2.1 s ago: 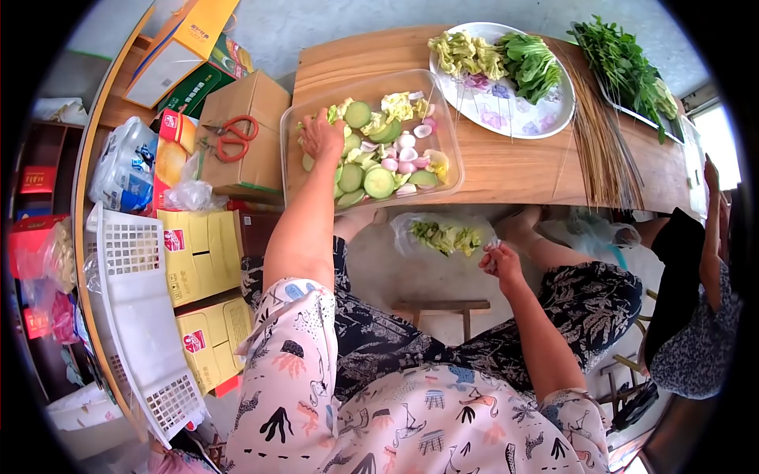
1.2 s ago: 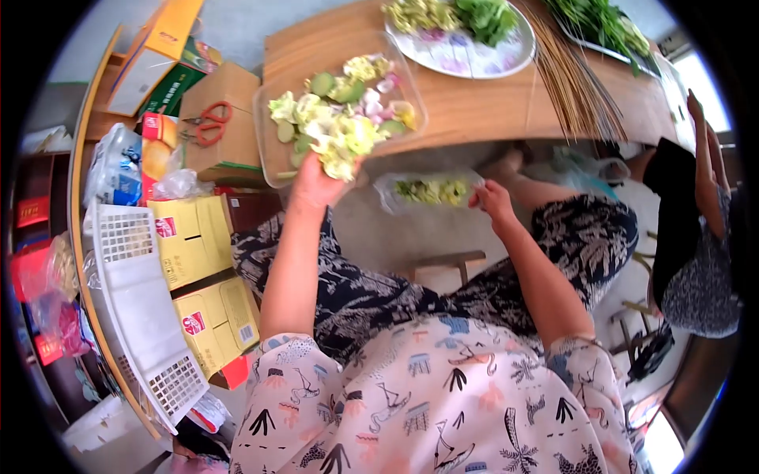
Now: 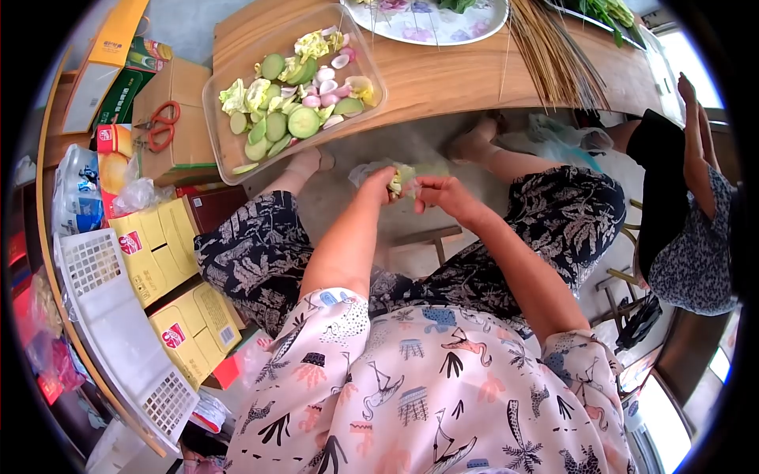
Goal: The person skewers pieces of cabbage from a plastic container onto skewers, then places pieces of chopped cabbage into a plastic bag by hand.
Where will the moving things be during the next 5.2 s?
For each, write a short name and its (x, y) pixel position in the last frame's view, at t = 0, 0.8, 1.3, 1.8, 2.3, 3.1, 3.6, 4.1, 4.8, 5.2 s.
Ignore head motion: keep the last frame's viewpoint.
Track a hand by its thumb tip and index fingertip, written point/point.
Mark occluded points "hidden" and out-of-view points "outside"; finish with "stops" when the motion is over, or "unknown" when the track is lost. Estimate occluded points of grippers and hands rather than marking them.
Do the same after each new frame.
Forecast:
thin clear plastic bag with cabbage: (401, 173) (407, 178) (400, 181) (400, 174) (400, 168) (408, 178) (423, 167) (413, 171) (410, 168) (406, 173)
handful of pale green cabbage leaves: (245, 96) (245, 96) (239, 94) (237, 93) (240, 95) (283, 113) (414, 180) (403, 189) hidden hidden
left hand: (396, 169)/(403, 175) (367, 183)/(367, 181) (238, 97)/(240, 91) (230, 99)/(227, 93) (245, 107)/(227, 95) (266, 114)/(273, 102) (410, 179)/(412, 174) (402, 179)/(404, 185) (375, 191)/(375, 186) (356, 141)/(361, 135)
right hand: (419, 194)/(407, 194) (477, 147)/(471, 146) (473, 152)/(465, 148) unknown

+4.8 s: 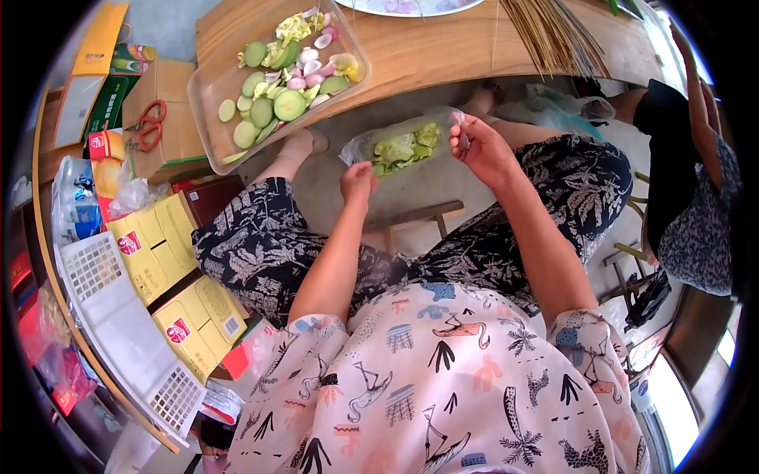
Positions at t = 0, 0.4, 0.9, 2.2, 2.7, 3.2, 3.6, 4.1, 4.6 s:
handful of yellowish cabbage pieces: (294, 27) (294, 27) (294, 27) (294, 27) (294, 27) (294, 27) (294, 27) (303, 23) (271, 44)
left hand: (370, 169)/(371, 165) (341, 117)/(346, 112) (269, 63)/(271, 47) (205, 85)/(212, 78) (221, 98)/(218, 98) (216, 93)/(224, 90) (217, 60)/(222, 52) (305, 35)/(290, 20) (274, 39)/(271, 32)
right hand: (466, 122)/(458, 119) (464, 133)/(458, 132) (456, 128)/(448, 129) (446, 133)/(439, 136) stops

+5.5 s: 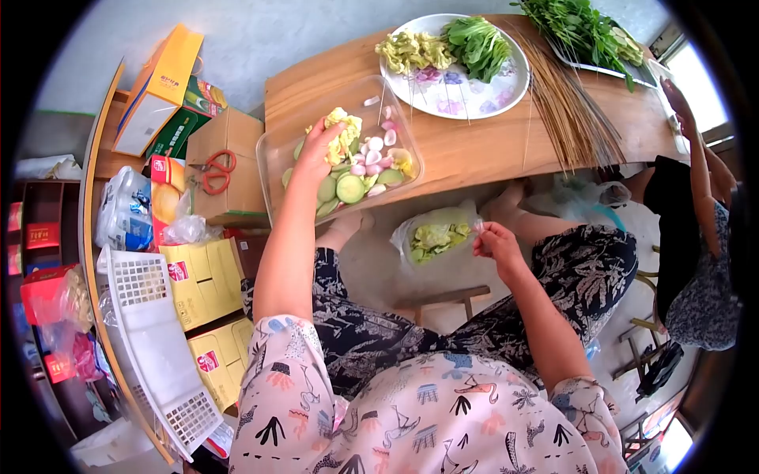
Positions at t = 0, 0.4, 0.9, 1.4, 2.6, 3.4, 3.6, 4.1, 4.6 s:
thin clear plastic bag with cabbage: (436, 236) (454, 237) (438, 240) stops
handful of yellowish cabbage pieces: (342, 132) (434, 243) (449, 239) hidden hidden hidden hidden hidden hidden
small bunch of yellow cabbage leaves: (402, 161) (402, 161) (402, 161) (402, 161) (402, 160) (390, 165) (386, 163) (356, 171) (327, 181)
left hand: (342, 124)/(342, 117) (440, 235)/(444, 226) (453, 224)/(447, 231) (346, 158)/(346, 160) (396, 164)/(394, 159) (398, 170)/(388, 165) (395, 171)/(384, 165) (368, 171)/(365, 173) (341, 179)/(340, 179)

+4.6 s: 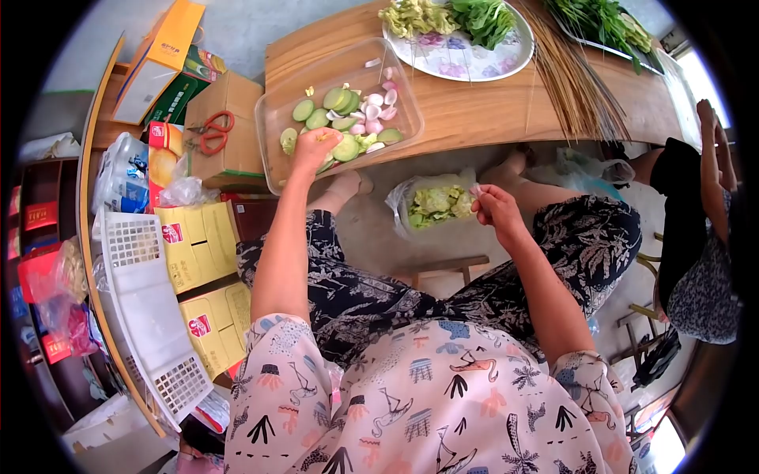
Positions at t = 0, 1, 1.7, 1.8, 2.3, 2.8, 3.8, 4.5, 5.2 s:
small bunch of yellow cabbage leaves: (325, 139) (424, 221) hidden hidden hidden hidden hidden hidden hidden
left hand: (340, 136)/(339, 136) (425, 207)/(434, 210) (359, 122)/(365, 119) (333, 106)/(324, 97) (326, 115)/(323, 109) (325, 83)/(324, 79) (314, 94)/(315, 90) (292, 95)/(296, 87) (361, 101)/(361, 98)

